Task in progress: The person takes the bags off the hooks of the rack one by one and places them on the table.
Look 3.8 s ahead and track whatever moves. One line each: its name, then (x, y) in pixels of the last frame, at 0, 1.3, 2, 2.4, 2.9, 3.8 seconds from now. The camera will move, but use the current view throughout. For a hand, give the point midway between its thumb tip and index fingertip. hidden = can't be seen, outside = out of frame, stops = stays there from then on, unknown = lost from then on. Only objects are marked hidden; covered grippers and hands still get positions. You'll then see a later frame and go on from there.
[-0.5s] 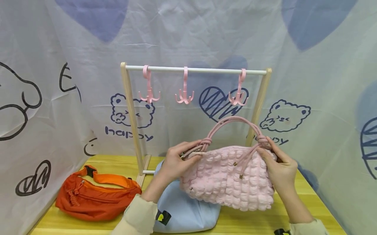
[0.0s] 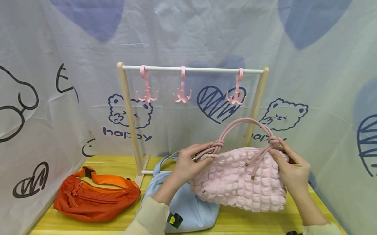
pink quilted handbag: (242, 178) (275, 190) (290, 196) (289, 200) (284, 203) (280, 203)
left hand: (211, 150) (242, 161) (256, 167) (253, 167) (247, 171) (243, 175)
right hand: (270, 145) (295, 151) (301, 153) (297, 157) (292, 163) (288, 170)

